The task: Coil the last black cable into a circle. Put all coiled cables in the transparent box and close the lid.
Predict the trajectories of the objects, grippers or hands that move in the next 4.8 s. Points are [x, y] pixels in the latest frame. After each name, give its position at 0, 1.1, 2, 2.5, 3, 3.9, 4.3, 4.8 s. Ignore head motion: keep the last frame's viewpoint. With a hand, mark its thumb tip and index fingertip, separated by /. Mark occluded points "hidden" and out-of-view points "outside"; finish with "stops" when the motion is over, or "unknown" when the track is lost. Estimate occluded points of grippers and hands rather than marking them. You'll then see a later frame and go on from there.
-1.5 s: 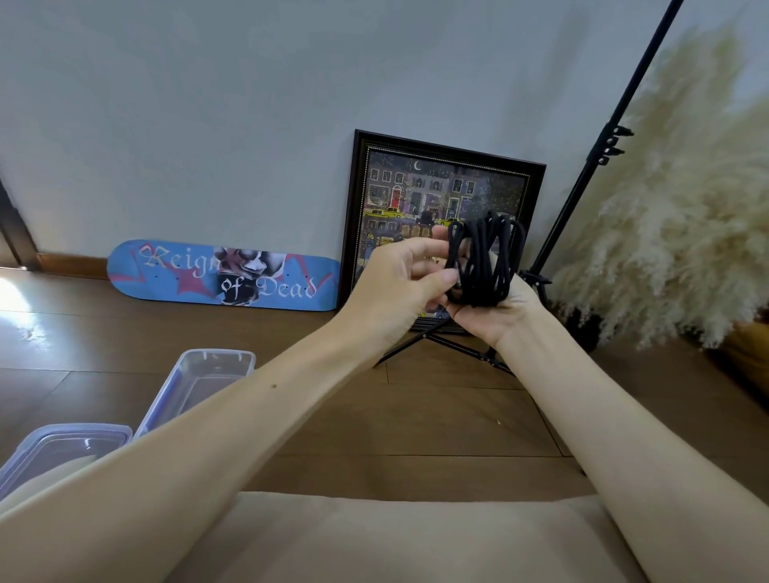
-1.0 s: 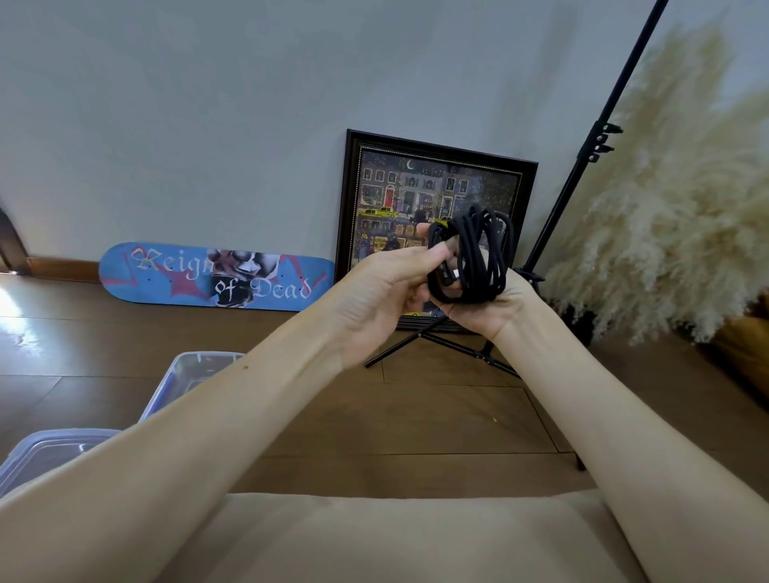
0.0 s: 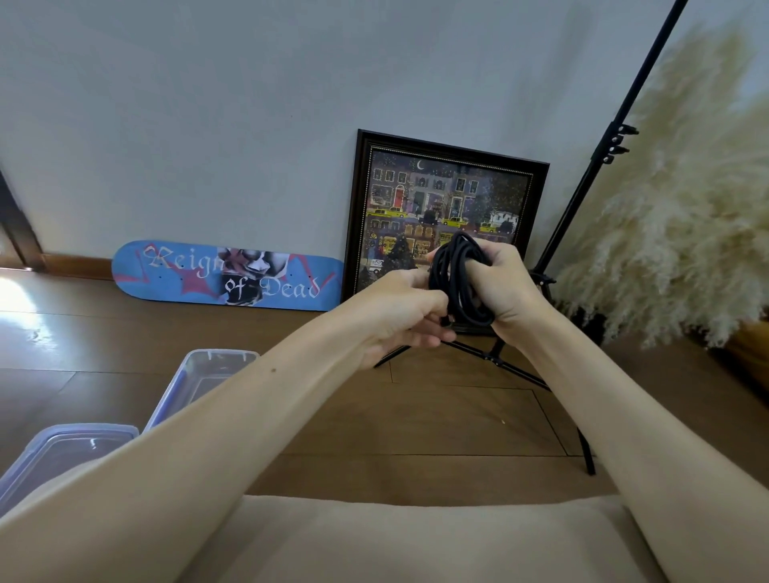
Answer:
small black cable coil: [461, 279] [456, 286] [406, 276] [409, 273] [407, 279] [140, 336] [118, 366] [211, 367]
left hand: [446, 313]/[462, 294] [447, 251]/[457, 277] [394, 251]/[388, 261] [392, 254]/[390, 271] [396, 254]/[412, 265] [111, 318]/[115, 334] [91, 348]/[91, 363] [195, 358]/[197, 365]
right hand: [452, 260]/[434, 259] [453, 275]/[448, 282] [409, 283]/[408, 290] [404, 282]/[408, 276] [424, 250]/[394, 258] [146, 331]/[135, 341] [130, 317]/[145, 339] [244, 366]/[250, 368]

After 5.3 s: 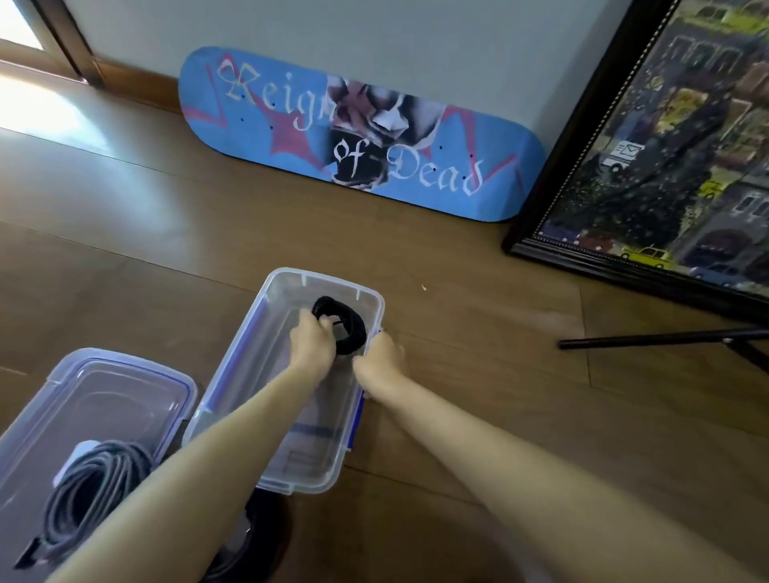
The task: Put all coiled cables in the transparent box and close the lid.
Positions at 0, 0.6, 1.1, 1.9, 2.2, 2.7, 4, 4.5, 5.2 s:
grey cable coil: [94, 490] [94, 490] [94, 490] [90, 506] [103, 496] [71, 478] [302, 417] [305, 423] [299, 427]
left hand: [316, 317]/[314, 322] [322, 303]/[306, 313] [293, 310]/[302, 331] [67, 513]/[30, 508] [81, 498]/[56, 527] [46, 487]/[47, 500] [292, 408]/[271, 391] [284, 402]/[275, 384] [143, 519]/[137, 537]
right hand: [361, 360]/[363, 348] [353, 353]/[364, 358] [357, 346]/[380, 308] [108, 478]/[127, 481] [94, 485]/[147, 459] [64, 483]/[127, 443] [337, 427]/[371, 344] [347, 407]/[364, 348] [252, 526]/[292, 511]

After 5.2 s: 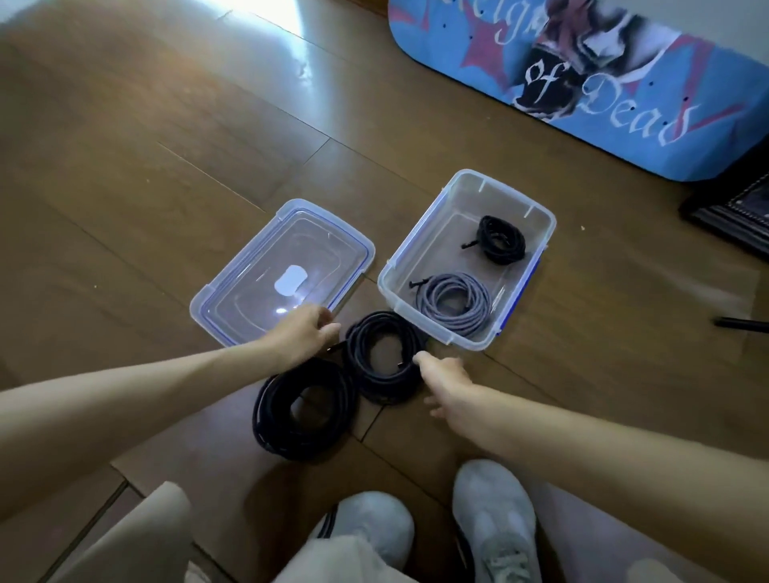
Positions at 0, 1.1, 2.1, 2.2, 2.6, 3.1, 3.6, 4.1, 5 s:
thick black cable coil: [384, 356] [353, 355] [471, 244] [486, 237] [498, 219] [472, 222] [466, 231] [472, 226] [474, 227]
left hand: [339, 324]/[332, 335] [347, 327]/[339, 333] [451, 230]/[447, 247] [463, 228]/[457, 243] [479, 217]/[477, 226] [456, 224]/[455, 233] [459, 228]/[440, 249] [441, 236]/[434, 244] [286, 399]/[238, 403]
right hand: [411, 357]/[432, 364] [357, 369]/[375, 369] [505, 219]/[512, 232] [528, 204]/[528, 218] [534, 198]/[536, 192] [480, 232]/[504, 190] [474, 251]/[500, 204] [465, 243]/[490, 192] [317, 384]/[342, 351]

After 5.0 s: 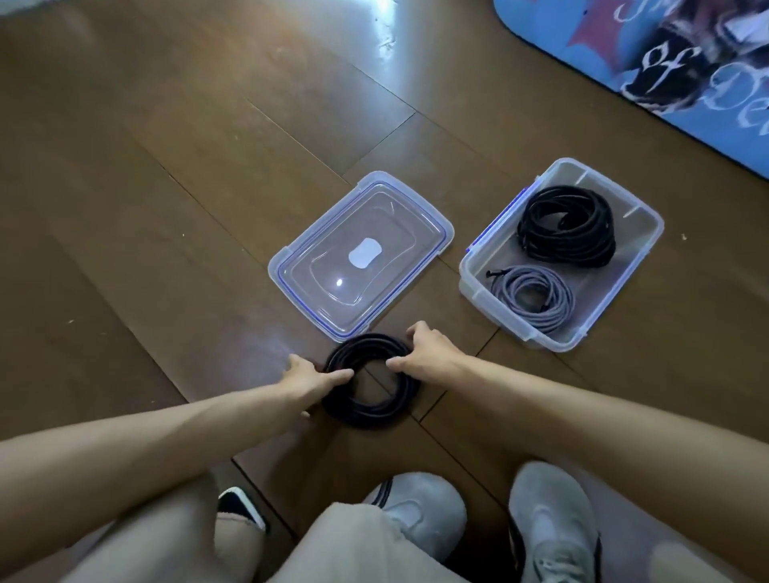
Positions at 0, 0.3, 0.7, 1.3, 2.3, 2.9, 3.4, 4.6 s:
large black cable coil: [371, 380] [374, 381] [378, 375] [521, 272] [531, 278] [528, 285] [524, 286] [506, 271]
left hand: [352, 368]/[303, 364] [357, 373]/[337, 375] [363, 370]/[352, 373] [503, 258]/[491, 267] [508, 251]/[498, 271] [524, 292]/[509, 266] [523, 298]/[502, 274] [390, 276]/[387, 266]
right hand: [384, 359]/[409, 330] [382, 369]/[403, 341] [397, 364]/[410, 338] [554, 264]/[573, 244] [567, 255]/[574, 243] [539, 296]/[560, 242] [534, 293]/[546, 242] [499, 281]/[525, 240]

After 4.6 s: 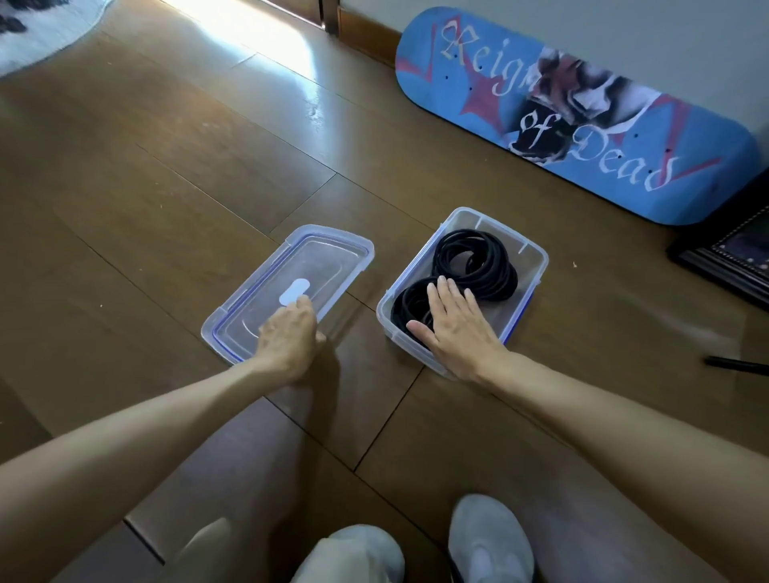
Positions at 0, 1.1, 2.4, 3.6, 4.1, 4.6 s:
transparent box lid: [290, 295] [461, 259] [456, 284] [461, 286] stops
left hand: [312, 327]/[306, 318] [426, 238]/[434, 234] [419, 258]/[415, 252] [426, 255]/[418, 250] [433, 269]/[419, 245] [454, 315]/[450, 254]
right hand: [410, 322]/[432, 282] [512, 276]/[515, 287] [502, 301]/[524, 294] [476, 316]/[523, 259] [477, 312]/[554, 258] [486, 316]/[503, 326]

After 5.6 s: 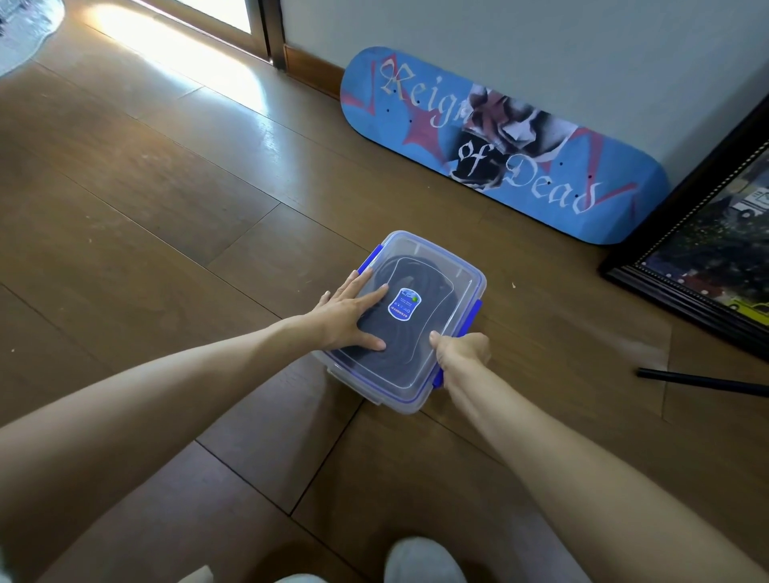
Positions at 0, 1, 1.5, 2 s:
left hand: [387, 342]/[389, 283] [395, 321]/[401, 275] unknown
right hand: [430, 333]/[446, 339] [438, 315]/[457, 321] unknown

